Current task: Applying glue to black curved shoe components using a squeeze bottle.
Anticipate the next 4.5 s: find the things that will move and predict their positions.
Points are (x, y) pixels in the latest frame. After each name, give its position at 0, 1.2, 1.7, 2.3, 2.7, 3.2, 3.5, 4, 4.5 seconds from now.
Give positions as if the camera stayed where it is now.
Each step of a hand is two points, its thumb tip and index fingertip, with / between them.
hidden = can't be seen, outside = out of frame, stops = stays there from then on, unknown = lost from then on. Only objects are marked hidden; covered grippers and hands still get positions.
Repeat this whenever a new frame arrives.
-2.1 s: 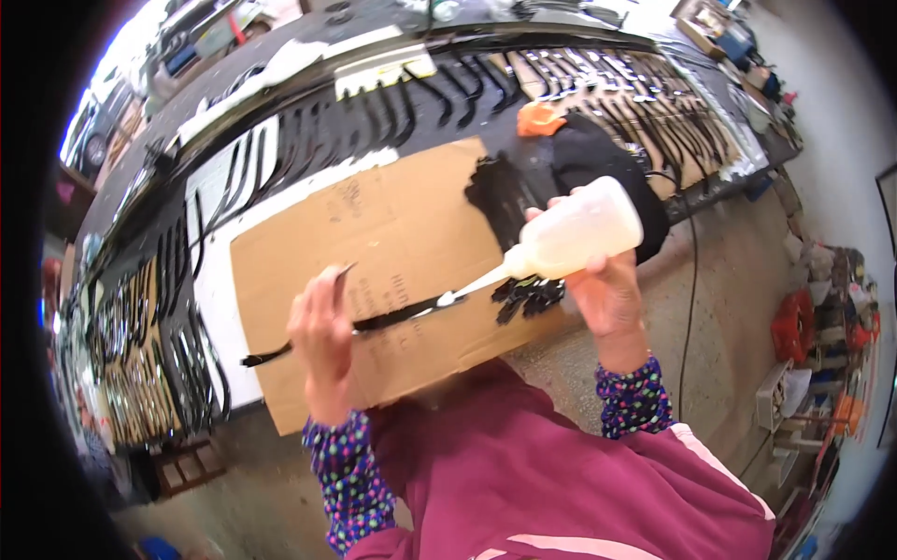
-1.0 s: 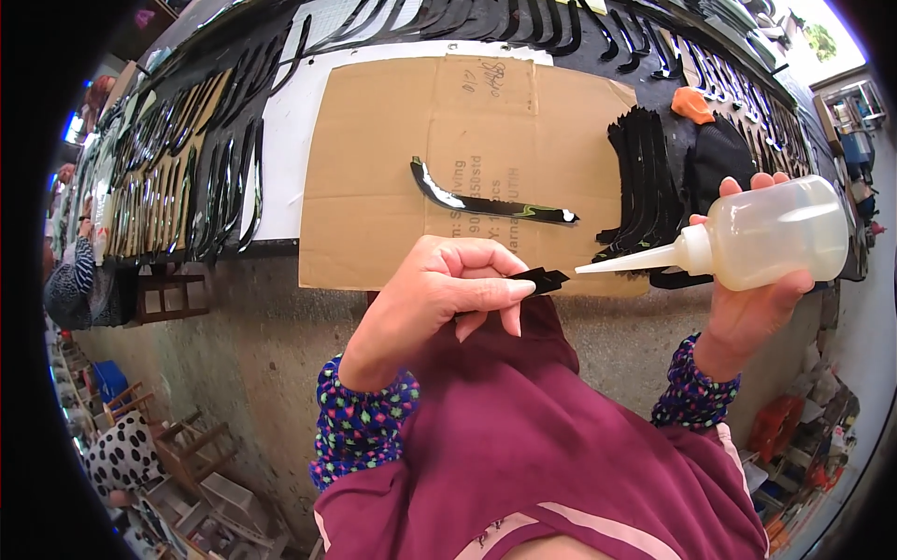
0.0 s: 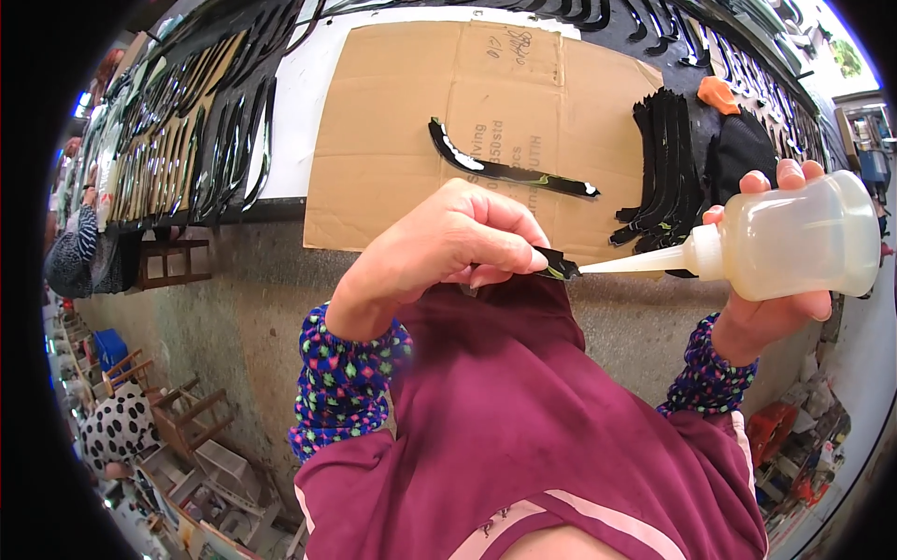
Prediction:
translucent glue squeeze bottle: (792, 239) (733, 172) (750, 192) (754, 190) (759, 193) (752, 199) (740, 189) (756, 202) (768, 232)
black curved shoe strip: (530, 262) (540, 257) (538, 242) (525, 234) (520, 235) (521, 239) (516, 241) (515, 243) (517, 252)
left hand: (537, 261)/(541, 259) (549, 243)/(544, 255) (544, 239)/(542, 240) (528, 235)/(524, 234) (524, 235)/(523, 235) (520, 235)/(519, 238) (515, 241)/(518, 240) (512, 254)/(516, 243) (508, 263)/(512, 251)
right hand: (823, 349)/(803, 158) (776, 202)/(738, 146) (801, 222)/(757, 145) (790, 222)/(767, 157) (791, 237)/(775, 166) (808, 240)/(770, 153) (800, 226)/(758, 148) (796, 237)/(762, 156) (814, 286)/(775, 161)

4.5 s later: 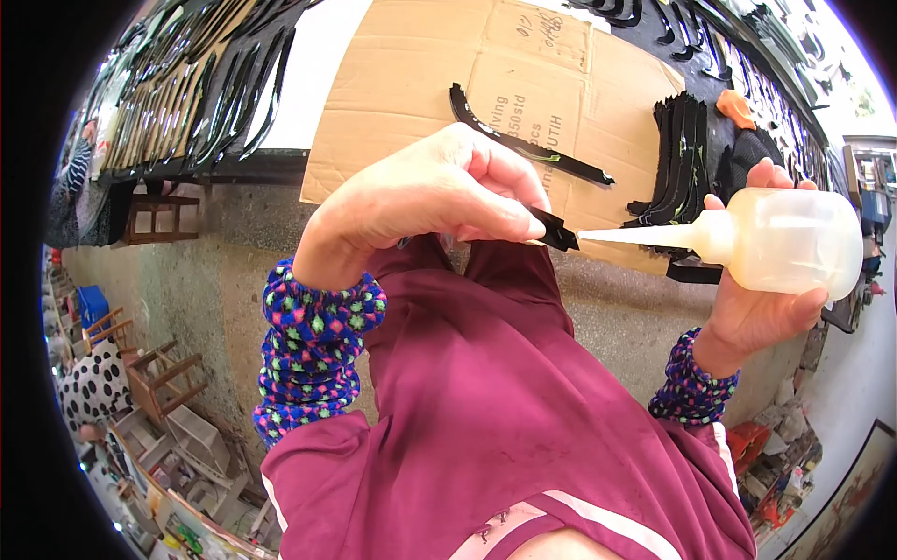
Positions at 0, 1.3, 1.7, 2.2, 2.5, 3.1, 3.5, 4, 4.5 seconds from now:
translucent glue squeeze bottle: (788, 242) (778, 247) (783, 270) (780, 266) (779, 268) (778, 243) (776, 243) (775, 245) hidden
black curved shoe strip: (540, 224) (552, 253) (555, 255) (565, 255) (570, 253) (573, 257) (572, 260) (569, 257) (564, 251)
left hand: (531, 233)/(533, 223) (534, 264)/(542, 251) (539, 262)/(545, 252) (550, 263)/(553, 248) (554, 264)/(555, 252) (568, 264)/(562, 256) (569, 267)/(563, 259) (562, 263)/(561, 255) (556, 253)/(555, 247)
right hand: (828, 299)/(799, 178) (823, 307)/(796, 174) (809, 374)/(821, 207) (819, 328)/(800, 191) (818, 327)/(800, 195) (829, 295)/(796, 184) stops

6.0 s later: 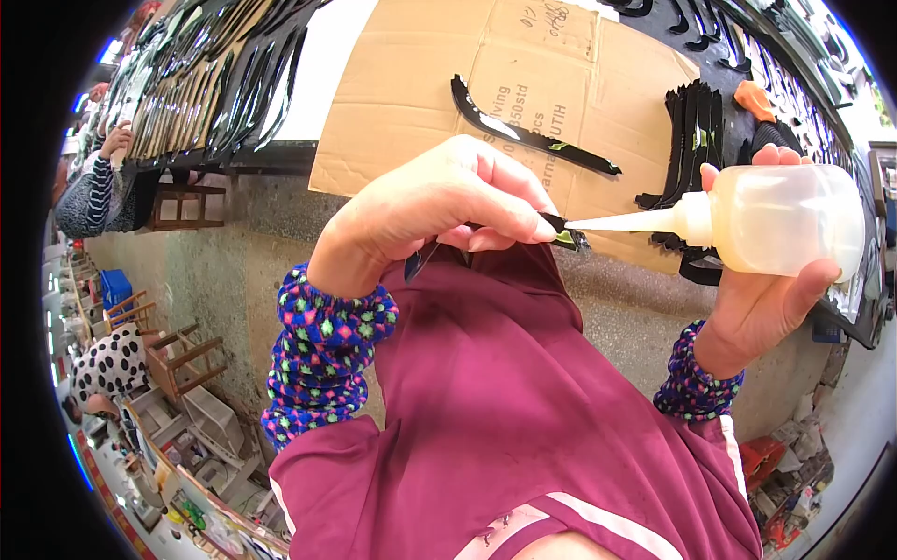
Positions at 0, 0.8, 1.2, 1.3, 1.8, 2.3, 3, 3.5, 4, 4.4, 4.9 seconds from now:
translucent glue squeeze bottle: (779, 220) (777, 229) (775, 228) (751, 222) (734, 168) (761, 185) (809, 217) (810, 231) (802, 225) (798, 214) (785, 180)
black curved shoe strip: (547, 224) (543, 218) (545, 202) (526, 186) (423, 21) (415, 25) stops
black curved shoe strip: (526, 136) (526, 136) (526, 136) (526, 136) (526, 136) (526, 136) (530, 164) (533, 155) (526, 144) (523, 141) (510, 135)
left hand: (542, 232)/(549, 230) (542, 226)/(547, 220) (536, 208)/(544, 202) (511, 185)/(522, 180) (443, 3)/(442, 2) (561, 128)/(558, 104) (555, 176)/(552, 173) (557, 177)/(559, 164) (553, 166)/(557, 157) (552, 162)/(556, 154) (542, 152)/(543, 148)
right hand: (835, 270)/(802, 163) (833, 277)/(797, 170) (826, 275)/(790, 167) (809, 262)/(765, 160) (782, 199)/(731, 140) (798, 217)/(758, 159) (852, 271)/(821, 164) (830, 339)/(822, 157) (815, 348)/(820, 158) (814, 333)/(812, 147) (821, 259)/(796, 116)

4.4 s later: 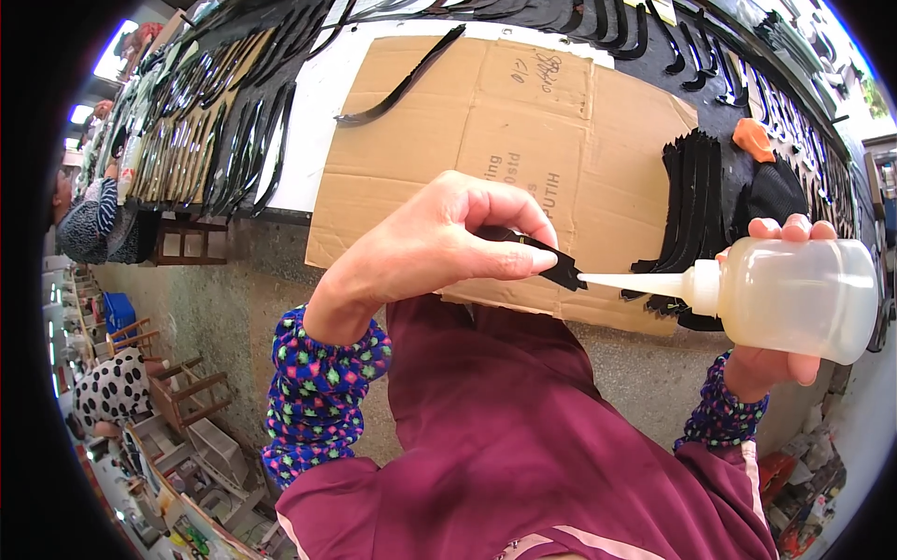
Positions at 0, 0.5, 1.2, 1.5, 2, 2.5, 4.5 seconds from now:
translucent glue squeeze bottle: (792, 295) (781, 263) (785, 263) (784, 267) (783, 269) (784, 273) (823, 319)
black curved shoe strip: (516, 239) (504, 231) (503, 230) (500, 228) (501, 225) (500, 224) (444, 92)
left hand: (544, 267)/(549, 251) (535, 254)/(537, 243) (526, 258)/(535, 245) (528, 254)/(534, 244) (529, 245)/(532, 239) (531, 241)/(530, 235) (624, 150)/(612, 129)
right hand: (797, 410)/(813, 220) (807, 354)/(798, 181) (805, 357)/(797, 179) (805, 360)/(796, 183) (808, 361)/(794, 186) (808, 367)/(796, 187) (843, 363)/(836, 286)

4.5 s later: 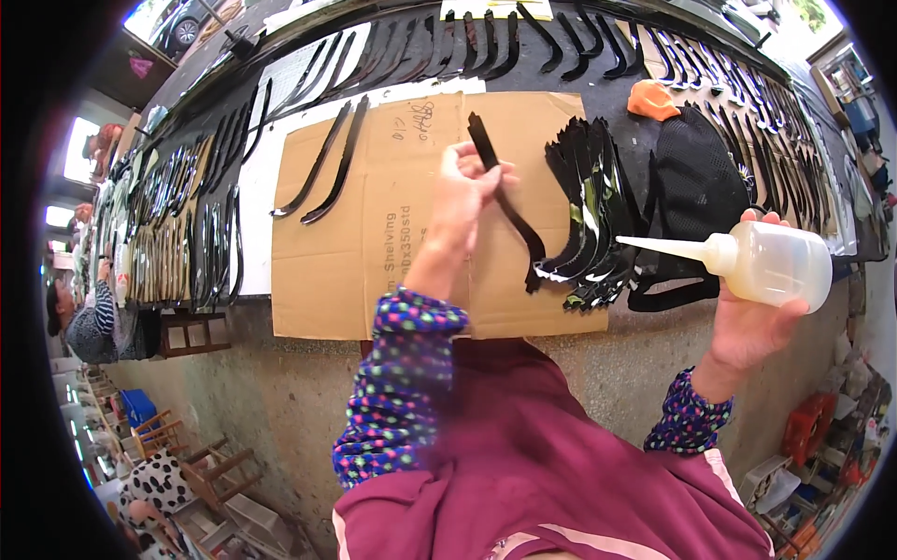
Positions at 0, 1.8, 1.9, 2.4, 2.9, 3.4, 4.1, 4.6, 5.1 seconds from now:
translucent glue squeeze bottle: (772, 265) (686, 265) (680, 263) (681, 263) (682, 262) (685, 267) (686, 270) (666, 263) (666, 230)
black curved shoe strip: (510, 213) (409, 309) (409, 309) (413, 310) (411, 308) (409, 303) (406, 296) stops
left hand: (503, 169)/(491, 152) (414, 322)/(423, 310) unknown
right hand: (809, 309)/(783, 219) (722, 366)/(694, 160) (712, 362)/(692, 156) unknown

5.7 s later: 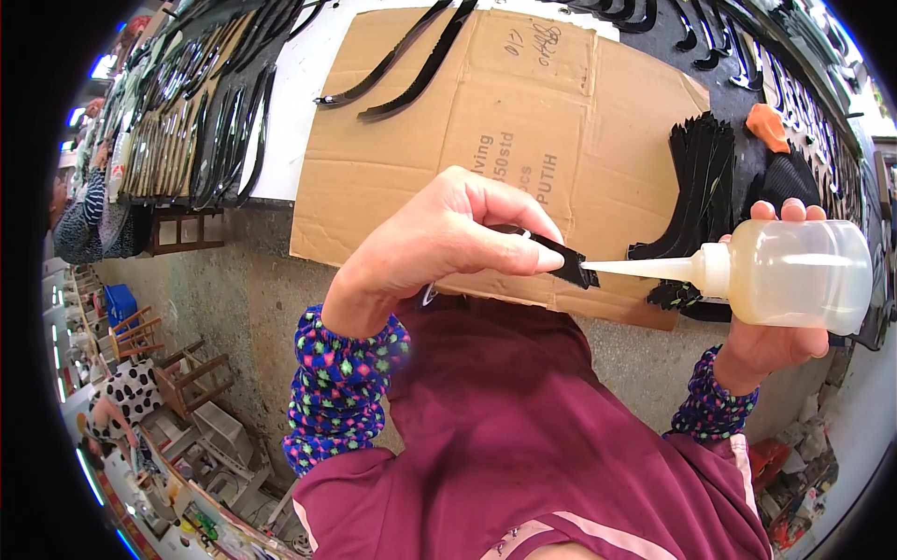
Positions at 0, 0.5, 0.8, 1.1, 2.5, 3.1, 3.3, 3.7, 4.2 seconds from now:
translucent glue squeeze bottle: (793, 274) (790, 283) (771, 279) (775, 256) hidden (827, 337) (822, 318) (809, 314) (788, 319)
black curved shoe strip: (526, 237) (523, 236) (508, 215) (428, 120) (479, 65) stops
black curved shoe strip: hidden hidden hidden hidden (687, 186) (666, 144) (570, 211) (526, 270) (496, 278)
left hand: (540, 264)/(550, 252) (538, 263)/(546, 253) (529, 231)/(533, 223) (493, 54)/(487, 74) (695, 162)/(674, 147) (667, 151)/(674, 139) (608, 168)/(616, 168) (557, 276)/(548, 272) (529, 284)/(521, 276)
right hand: (819, 345)/(809, 200) (815, 358)/(807, 207) (800, 350)/(785, 201) (807, 303)/(783, 204) unknown

